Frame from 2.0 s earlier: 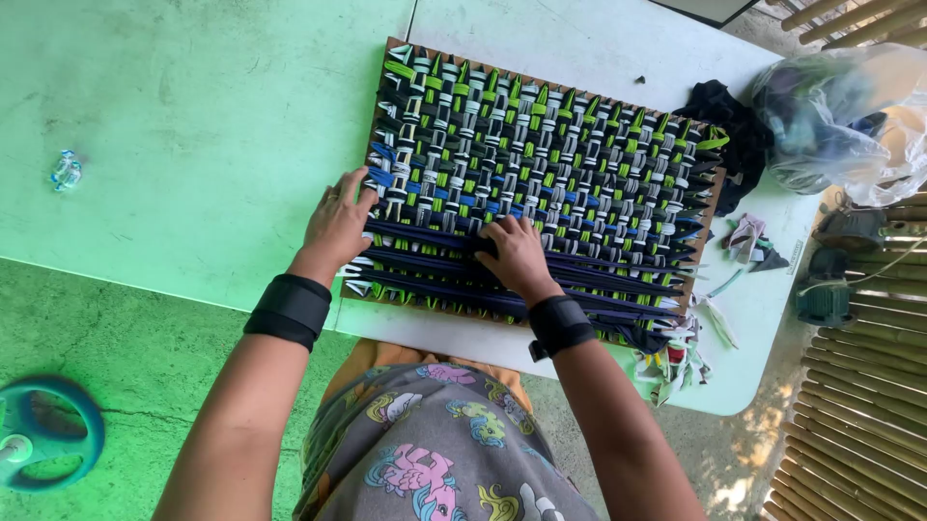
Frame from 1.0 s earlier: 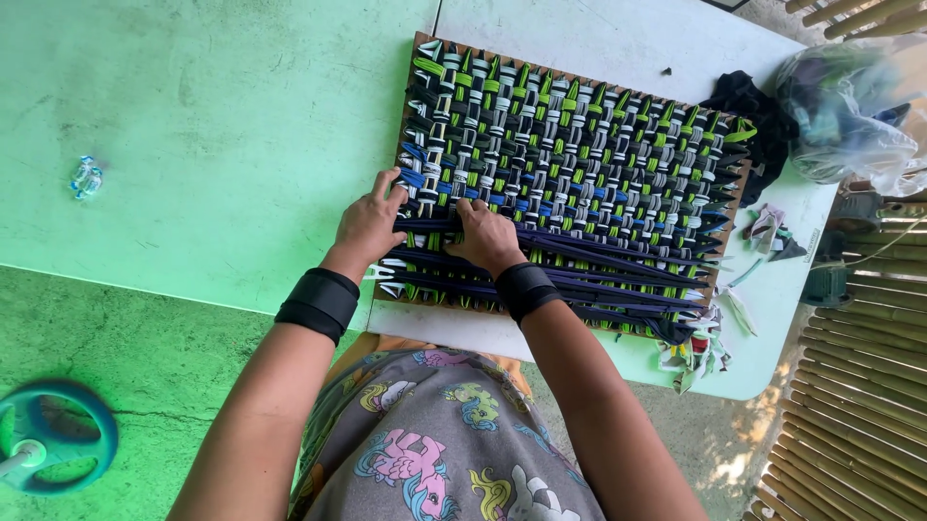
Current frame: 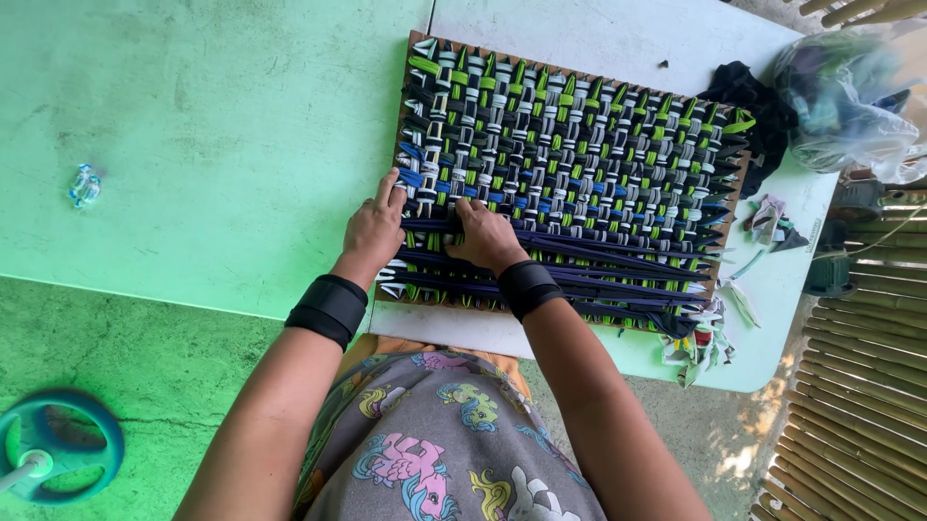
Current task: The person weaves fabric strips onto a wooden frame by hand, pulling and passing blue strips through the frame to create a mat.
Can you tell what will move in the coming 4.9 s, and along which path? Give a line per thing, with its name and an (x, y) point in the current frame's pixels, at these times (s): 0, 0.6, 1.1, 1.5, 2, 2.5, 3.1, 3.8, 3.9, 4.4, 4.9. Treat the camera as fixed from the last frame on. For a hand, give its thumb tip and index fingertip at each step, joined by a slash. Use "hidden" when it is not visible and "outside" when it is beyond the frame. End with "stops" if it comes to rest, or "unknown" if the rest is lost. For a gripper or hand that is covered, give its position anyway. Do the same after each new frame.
left hand: (390, 226)/(397, 194) (394, 219)/(409, 188) (421, 240)/(418, 184) (406, 217)/(411, 183) (407, 223)/(410, 184) (408, 222)/(408, 181) (442, 217)/(448, 192) (466, 240)/(473, 197) (465, 237)/(476, 196) (469, 216)/(475, 202) (472, 214)/(479, 198)
right hand: (448, 249)/(461, 208) (440, 252)/(455, 215) (451, 239)/(454, 195) (473, 244)/(474, 210) (464, 248)/(472, 206) (468, 252)/(474, 202) (479, 246)/(495, 205) (500, 253)/(510, 213) (495, 251)/(508, 214) (502, 254)/(520, 210) (531, 238)/(538, 223)

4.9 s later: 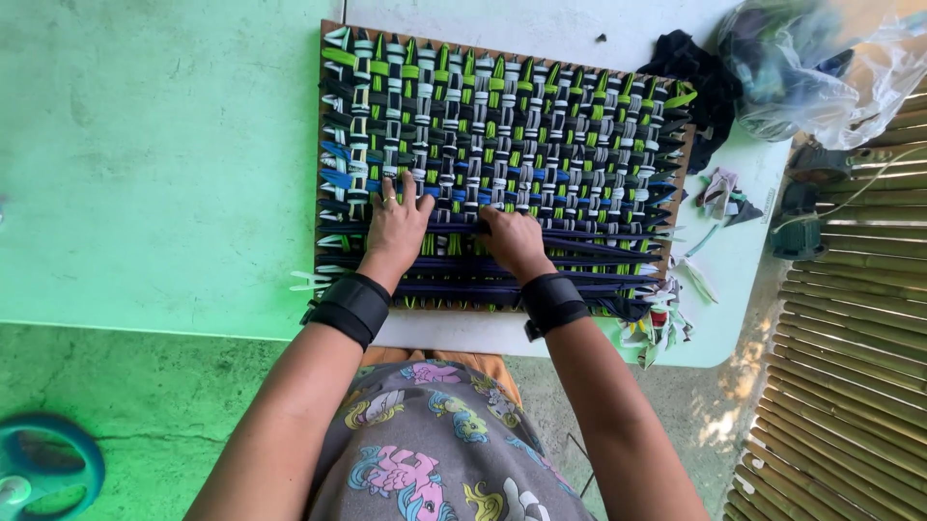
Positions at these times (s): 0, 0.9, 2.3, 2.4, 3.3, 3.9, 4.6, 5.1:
left hand: (412, 216)/(417, 200) (436, 222)/(443, 203) (472, 230)/(474, 215) (487, 247)/(477, 215) (511, 254)/(497, 210) (511, 244)/(516, 204) (538, 247)/(543, 204) (534, 234)/(542, 209)
right hand: (478, 235)/(483, 218) (466, 253)/(482, 213) (499, 249)/(518, 216) (496, 245)/(513, 217) (520, 249)/(525, 221) (544, 249)/(548, 223) (551, 245)/(562, 218) (567, 255)/(573, 220)

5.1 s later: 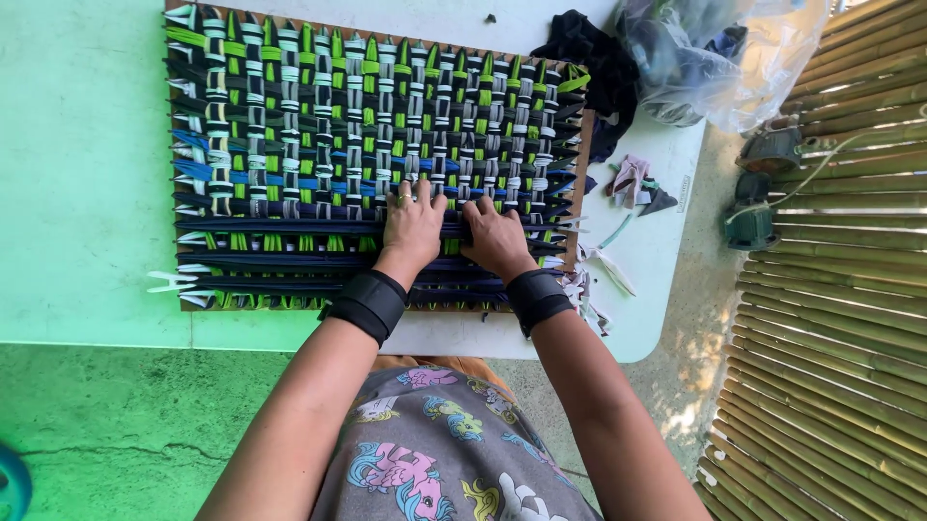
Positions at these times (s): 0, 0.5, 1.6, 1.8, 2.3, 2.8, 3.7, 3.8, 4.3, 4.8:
white clothespin: (572, 224) (572, 224) (572, 224) (572, 224) (572, 224) (572, 224) (572, 224) (572, 224) (585, 239) (579, 258)
left hand: (429, 229)/(435, 202) (463, 242)/(467, 194) (485, 254)/(473, 202) (486, 236)/(493, 205) (486, 233)/(492, 208) (510, 240)/(518, 209) (513, 228)/(519, 215) (511, 230)/(518, 214) (492, 245)/(478, 224) (419, 230)/(416, 213)
right hand: (465, 251)/(468, 213) (493, 244)/(498, 223) (496, 250)/(505, 218) (518, 238)/(517, 223) (522, 256)/(530, 221) (551, 243)/(552, 220) (552, 253)/(558, 224) (581, 243)/(586, 213) (594, 246)/(594, 230) (588, 265)/(587, 253)

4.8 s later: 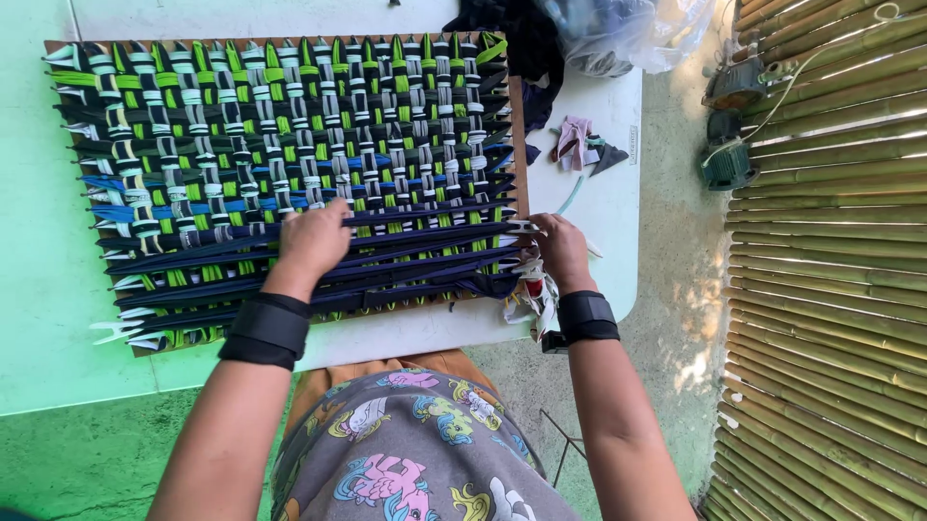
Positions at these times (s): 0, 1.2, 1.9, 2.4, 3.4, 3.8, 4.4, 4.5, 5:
navy blue fabric strip bundle: (316, 240) (310, 239) (309, 241) (298, 246) (416, 267) (463, 276) (473, 270) (475, 270) (469, 276)
left hand: (349, 230)/(344, 213) (131, 260)/(128, 245) (126, 266)/(107, 267) (123, 273)/(110, 267) (416, 325)/(439, 302) (450, 253)/(467, 234) (464, 233)/(457, 232) (469, 228)/(456, 229) (461, 235)/(453, 235)
right hand: (534, 233)/(531, 221) (430, 242)/(466, 193) (433, 247)/(467, 196) (167, 266)/(176, 251) (417, 210)/(406, 223) (495, 219)/(483, 227) (497, 223)/(485, 228) (498, 227)/(487, 231) (478, 232)/(481, 235)

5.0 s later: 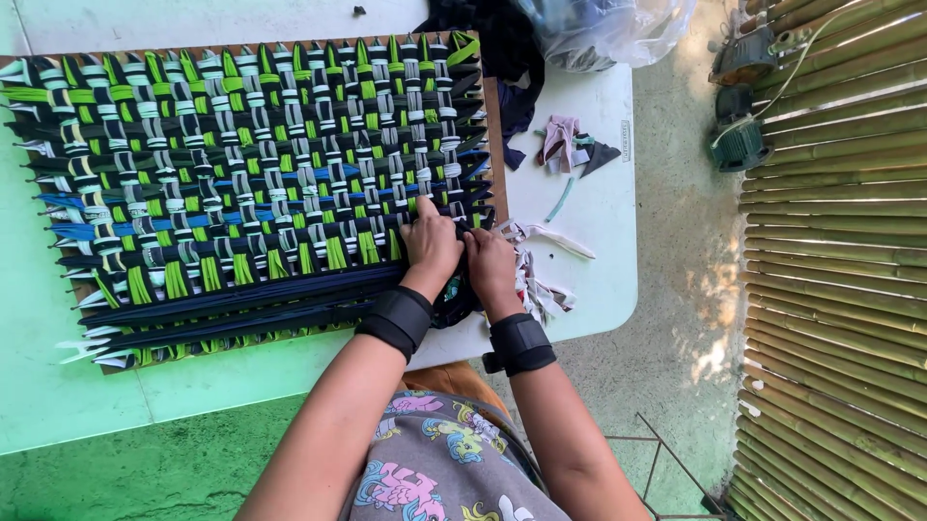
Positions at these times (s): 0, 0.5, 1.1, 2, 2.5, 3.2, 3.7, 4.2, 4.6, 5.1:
navy blue fabric strip bundle: (461, 278) (452, 284) (457, 284) (457, 243) (376, 228) (291, 250) (333, 235) (360, 224) (351, 223) (363, 228)
left hand: (453, 236)/(445, 236) (460, 247)/(456, 237) (465, 241)/(455, 240) (420, 207)/(413, 196) (267, 196)/(251, 189) (65, 248)/(49, 248) (223, 224)/(186, 205) (459, 246)/(442, 221) (413, 244)/(410, 238) (452, 249)/(438, 240)
right hand: (468, 232)/(472, 235) (474, 231)/(477, 237) (476, 237)/(480, 240) (472, 225)/(483, 214) (475, 186)/(470, 184) (487, 200)/(479, 186) (492, 237)/(487, 232) (466, 245)/(471, 240) stops

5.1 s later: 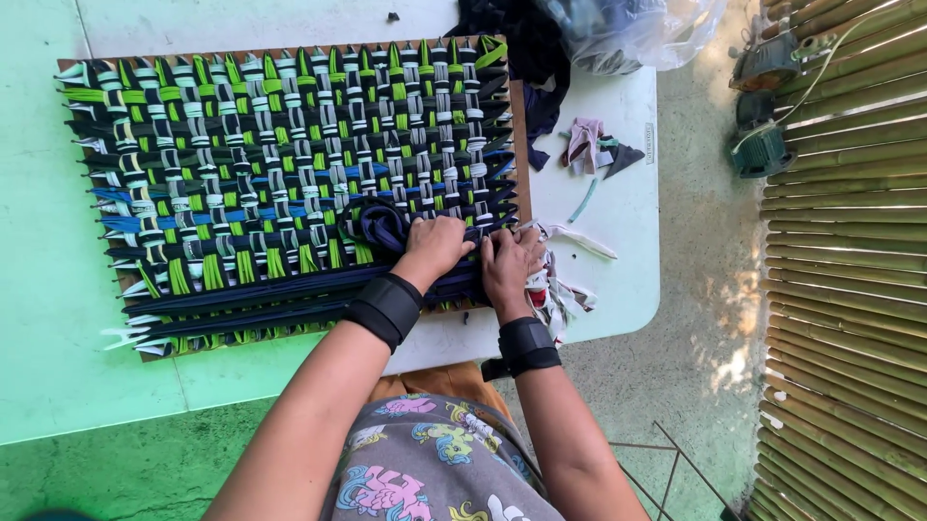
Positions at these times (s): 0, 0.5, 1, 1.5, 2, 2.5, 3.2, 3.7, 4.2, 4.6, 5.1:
navy blue fabric strip bundle: (385, 226) (373, 222) (374, 220) (379, 230) (338, 258) (316, 260) (316, 273) (269, 291) (455, 259) (478, 275) (472, 283)
left hand: (473, 247)/(458, 239) (443, 251)/(435, 238) (439, 239)/(428, 235) (292, 222)/(293, 177) (175, 281)/(164, 270) (109, 279)/(118, 282) (162, 298)/(151, 295) (237, 285)/(252, 252) (442, 313)/(472, 298) (453, 258)/(455, 248) (446, 236)/(441, 238)
right hand: (486, 242)/(494, 241) (486, 241)/(512, 225) (489, 243)/(504, 227) (489, 240)/(500, 237) (491, 239)/(515, 237) (497, 238)/(518, 237) (264, 256)/(277, 259) (155, 310)/(179, 310) (438, 215)/(438, 234) (501, 232)/(499, 219) (466, 242)/(471, 236)

